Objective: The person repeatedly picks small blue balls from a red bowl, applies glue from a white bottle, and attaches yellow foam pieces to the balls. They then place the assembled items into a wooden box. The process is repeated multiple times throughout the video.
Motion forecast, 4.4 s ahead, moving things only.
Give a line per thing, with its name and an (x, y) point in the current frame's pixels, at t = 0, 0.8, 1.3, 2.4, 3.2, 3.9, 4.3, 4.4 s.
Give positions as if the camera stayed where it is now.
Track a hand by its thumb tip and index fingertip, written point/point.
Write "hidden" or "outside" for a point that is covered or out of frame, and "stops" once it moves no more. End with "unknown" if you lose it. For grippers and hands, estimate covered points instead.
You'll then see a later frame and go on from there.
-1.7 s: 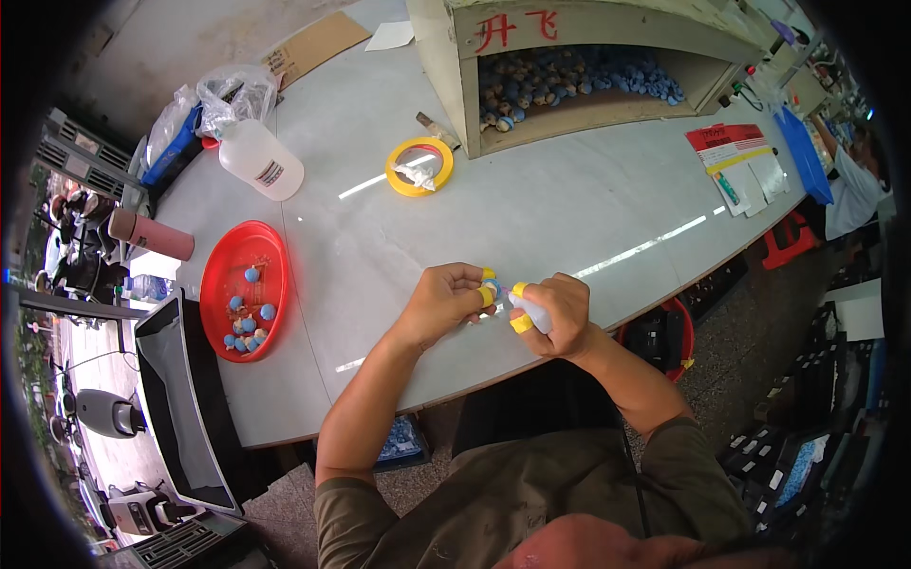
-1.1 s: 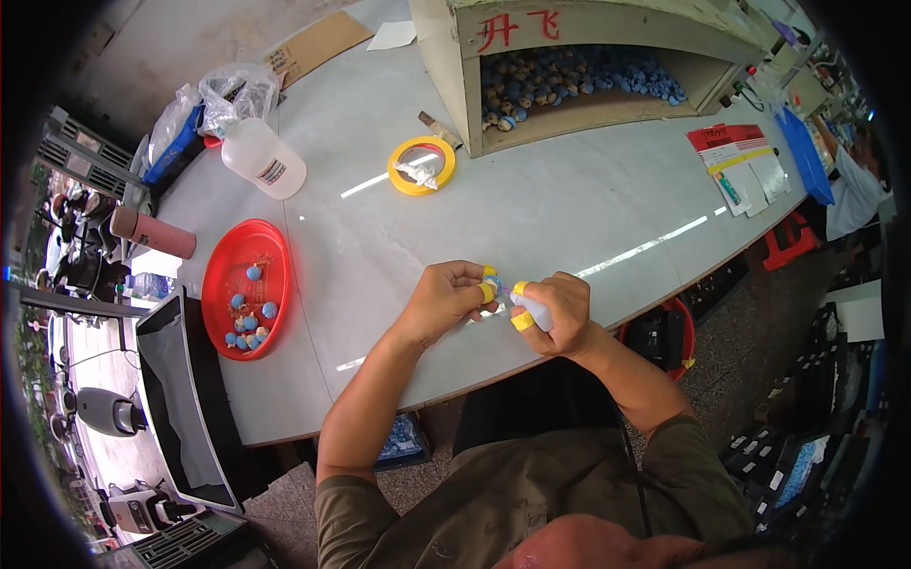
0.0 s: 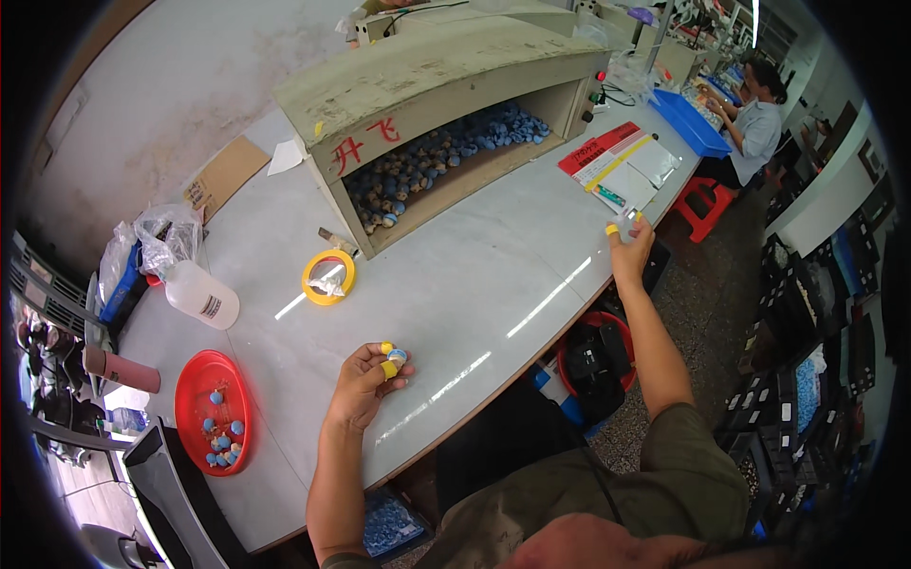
blue and beige toy head: (397, 358) (394, 356) (391, 347) (376, 330) (381, 331) stops
left hand: (396, 361)/(393, 350) (393, 361)/(389, 348) (388, 354)/(387, 341) (374, 338)/(371, 328) (377, 340)/(377, 325) stops
right hand: (612, 229)/(632, 220) (478, 159)/(470, 143) (476, 158)/(469, 148) (376, 326)/(377, 314) (386, 330)/(379, 318) stops

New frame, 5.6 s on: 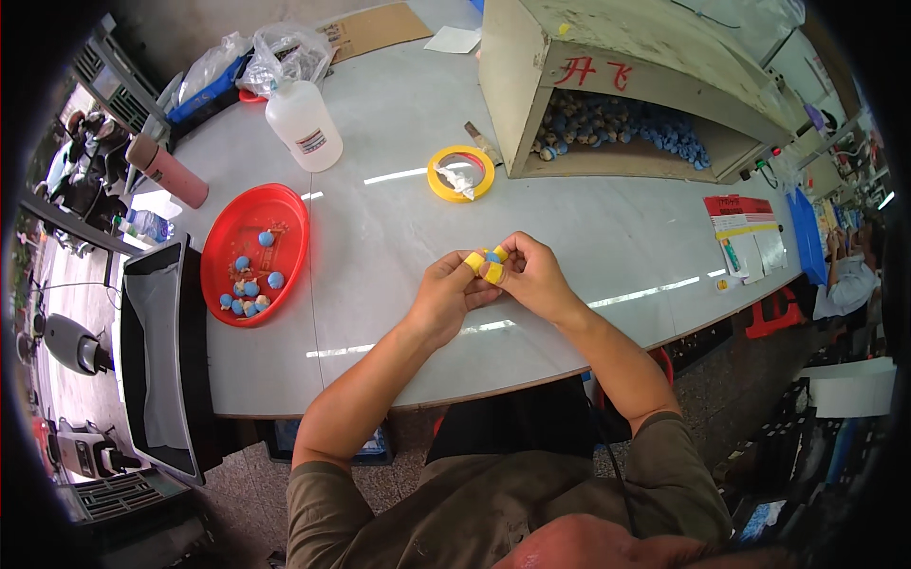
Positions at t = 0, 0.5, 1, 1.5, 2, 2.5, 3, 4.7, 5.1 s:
left hand: (479, 254)/(489, 256) (483, 255)/(491, 258) (488, 258)/(495, 259) (490, 257)/(496, 258) (481, 248)/(479, 240) (483, 258)/(485, 251) (481, 264)/(484, 258) stops
right hand: (488, 261)/(498, 260) (497, 248)/(508, 263) (502, 251)/(512, 266) (504, 250)/(511, 266) (500, 249)/(495, 243) (503, 258)/(497, 252) (502, 262)/(499, 256) stops

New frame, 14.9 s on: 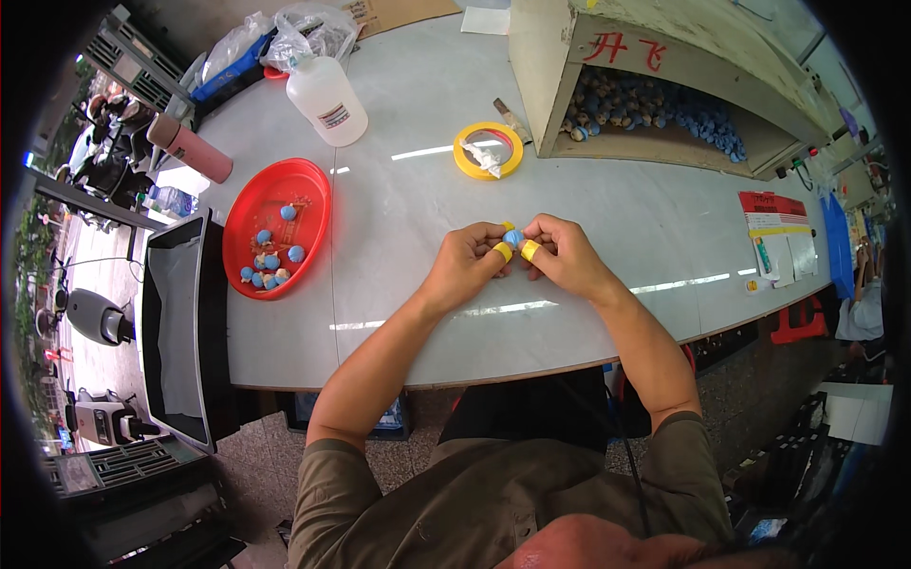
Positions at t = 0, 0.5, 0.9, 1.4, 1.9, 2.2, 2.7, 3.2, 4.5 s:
small white glue bottle: (753, 286) (753, 286) (753, 286) (753, 286) (753, 286) (753, 286) (753, 286) (753, 286) (666, 243)
blue and beige toy head: (512, 239) (521, 236) (520, 228) (442, 196) hidden hidden hidden hidden hidden
small blue toy cap piece: (515, 238) (522, 234) (520, 226) (444, 195) hidden hidden hidden hidden hidden
blue and beige toy head: hidden hidden hidden hidden hidden hidden hidden (602, 163) (525, 266)
left hand: (508, 244)/(512, 235) (514, 243)/(517, 232) (516, 240)/(514, 225) (452, 195)/(444, 186) (267, 256)/(247, 240) (335, 235)/(316, 209) (503, 238)/(497, 206) (505, 231)/(500, 210) (522, 270)/(527, 253)
right hand: (521, 246)/(522, 248) (530, 235)/(530, 242) (529, 227)/(527, 231) (530, 219)/(524, 213) (520, 222)/(517, 219) (510, 218)/(507, 214) (628, 142)/(635, 125) (605, 172)/(611, 153) (653, 250)/(661, 237)

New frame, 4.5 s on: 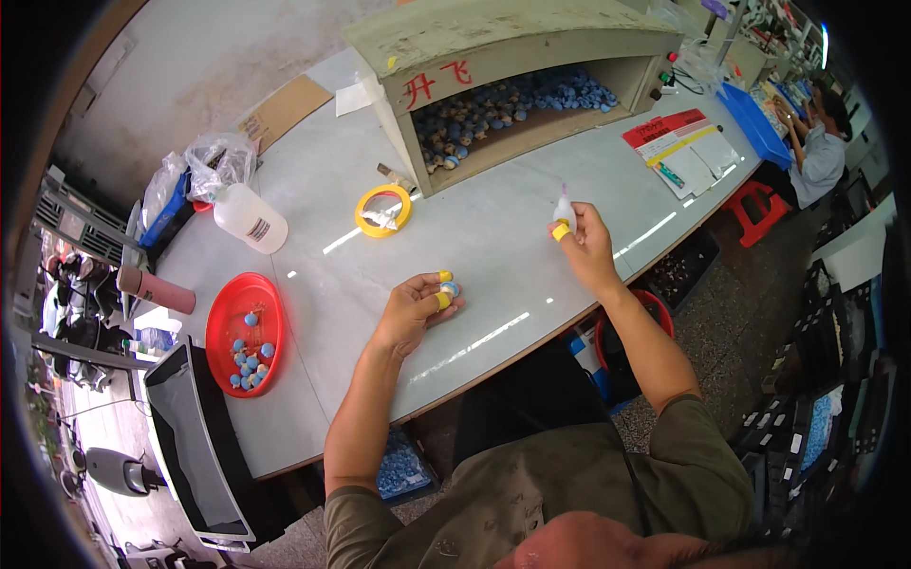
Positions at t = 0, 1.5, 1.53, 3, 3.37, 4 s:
small white glue bottle: (565, 215) (496, 309) (497, 311) (489, 308) (512, 291) (655, 204)
left hand: (447, 294)/(449, 279) (462, 301)/(464, 293) (462, 301)/(464, 292) (460, 301)/(461, 293) (456, 296)/(460, 288) (448, 291)/(450, 279)
right hand: (555, 226)/(560, 212) (486, 311)/(488, 298) (486, 312)/(488, 299) (481, 313)/(483, 299) (503, 297)/(508, 276) (649, 210)/(656, 195)

